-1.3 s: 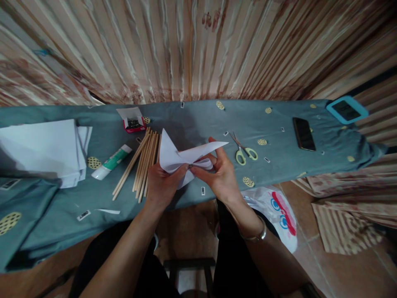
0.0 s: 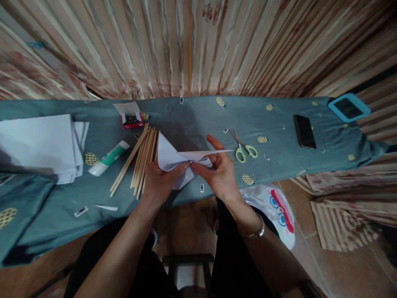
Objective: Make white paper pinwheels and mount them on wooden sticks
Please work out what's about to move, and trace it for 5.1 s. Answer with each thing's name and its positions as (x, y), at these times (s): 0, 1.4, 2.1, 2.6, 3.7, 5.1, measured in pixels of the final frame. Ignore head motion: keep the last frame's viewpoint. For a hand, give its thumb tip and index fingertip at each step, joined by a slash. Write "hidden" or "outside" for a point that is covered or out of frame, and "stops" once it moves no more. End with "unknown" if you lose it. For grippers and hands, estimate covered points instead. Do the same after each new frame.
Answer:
right hand: (191, 164)/(206, 137) (189, 166)/(201, 139) (190, 167)/(199, 141) (190, 166)/(198, 143) (191, 166)/(198, 146) (191, 164)/(194, 148)

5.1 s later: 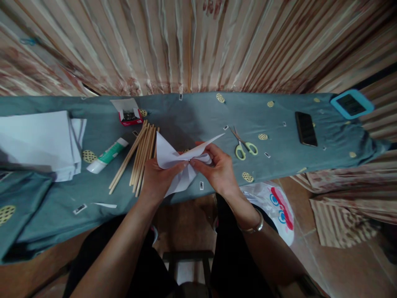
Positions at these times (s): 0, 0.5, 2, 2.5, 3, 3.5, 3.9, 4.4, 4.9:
white paper pinwheel: (184, 160) (183, 161) (200, 169) (196, 169) (201, 174) (204, 176) stops
wooden stick: hidden (154, 149) (166, 151) (185, 159) (192, 164) (195, 166) stops
left hand: (190, 163)/(183, 158) (188, 164)/(183, 161) (167, 152)/(170, 146) (182, 168)/(183, 162) (189, 172)/(191, 166) (188, 173)/(193, 168) stops
right hand: (190, 161)/(194, 145) (190, 164)/(195, 143) (209, 170)/(209, 150) (207, 170)/(208, 150) (214, 169)/(214, 150) (217, 172)/(217, 150) stops

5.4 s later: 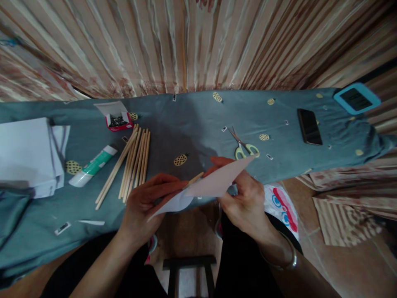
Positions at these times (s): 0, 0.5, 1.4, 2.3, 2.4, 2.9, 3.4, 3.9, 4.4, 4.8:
white paper pinwheel: (198, 187) (194, 185) (195, 183) (194, 175) (200, 171) (201, 161) (190, 123) (190, 122) (182, 116) (151, 123)
wooden stick: (190, 182) hidden hidden hidden hidden (174, 180) (174, 164) (179, 170) (174, 171) (152, 181)
left hand: (181, 191)/(189, 187) (182, 194)/(185, 193) (182, 193)/(186, 187) (180, 189)/(181, 182) (177, 190)/(179, 182) (176, 184)/(177, 179) (177, 172)/(174, 162) (184, 171)/(180, 162) (180, 176)/(174, 162) (157, 188)/(156, 173)
right hand: (212, 181)/(209, 169) (207, 178)/(206, 161) (201, 178)/(198, 159) (202, 171)/(202, 158) (206, 169)/(206, 158) (216, 159)/(221, 134) (224, 146)/(214, 140) (222, 147)/(208, 147) (211, 155)/(202, 155) (194, 178)/(194, 172)

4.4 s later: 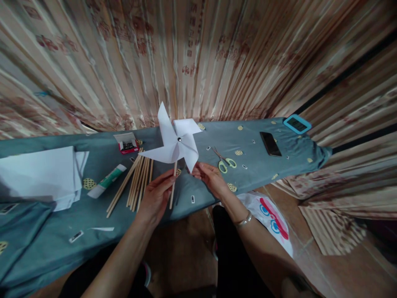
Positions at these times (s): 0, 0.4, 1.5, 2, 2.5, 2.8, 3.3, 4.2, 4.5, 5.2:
white paper pinwheel: (179, 140) (162, 144) (142, 163) (149, 153) (149, 139) (172, 139) (187, 146) (195, 139) (190, 140) (195, 152)
wooden stick: (174, 175) (161, 181) (146, 189) (150, 192) (147, 185) (163, 180) (175, 181) (190, 172) (187, 174) (185, 185)
left hand: (179, 177)/(174, 171) (165, 184)/(163, 177) (147, 199)/(152, 191) (152, 196)/(154, 189) (151, 187)/(149, 177) (167, 183)/(165, 174) (179, 182)/(175, 175) (194, 177)/(187, 172) (192, 180)/(186, 173) (188, 190)/(184, 184)
right hand: (199, 164)/(193, 166) (188, 181)/(188, 179) unknown

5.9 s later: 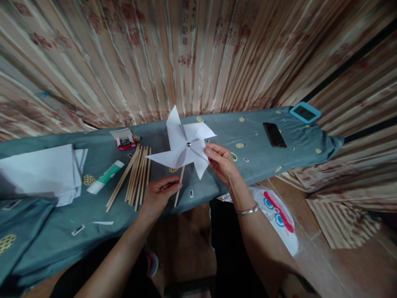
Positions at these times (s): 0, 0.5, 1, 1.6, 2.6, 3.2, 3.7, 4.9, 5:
white paper pinwheel: (189, 145) (187, 143) (186, 143) (184, 142) stops
right hand: (204, 151)/(203, 147) (202, 152)/(202, 149) (196, 155)/(197, 157) (195, 157)/(193, 163) (210, 148)/(207, 148) (206, 153)/(205, 154) (201, 156)/(199, 159) (189, 168)/(188, 170) (189, 169)/(187, 171)

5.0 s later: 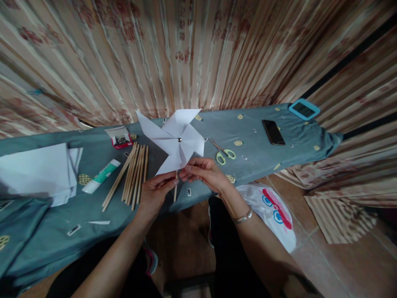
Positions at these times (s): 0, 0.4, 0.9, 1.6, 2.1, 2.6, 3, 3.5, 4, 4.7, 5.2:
white paper pinwheel: (179, 140) (178, 139) (183, 143) (178, 139) (181, 141) (187, 145) (184, 143) (183, 143) (183, 143) (182, 143) (185, 145)
right hand: (185, 167)/(184, 170) (198, 158)/(197, 163) (219, 140)/(216, 142) (214, 141)/(211, 143) (216, 135)/(209, 139) (208, 145)/(205, 145) (202, 152)/(201, 154) (196, 157)/(194, 159) (190, 160)/(191, 166) (219, 141)/(217, 145) (210, 145)/(209, 143)

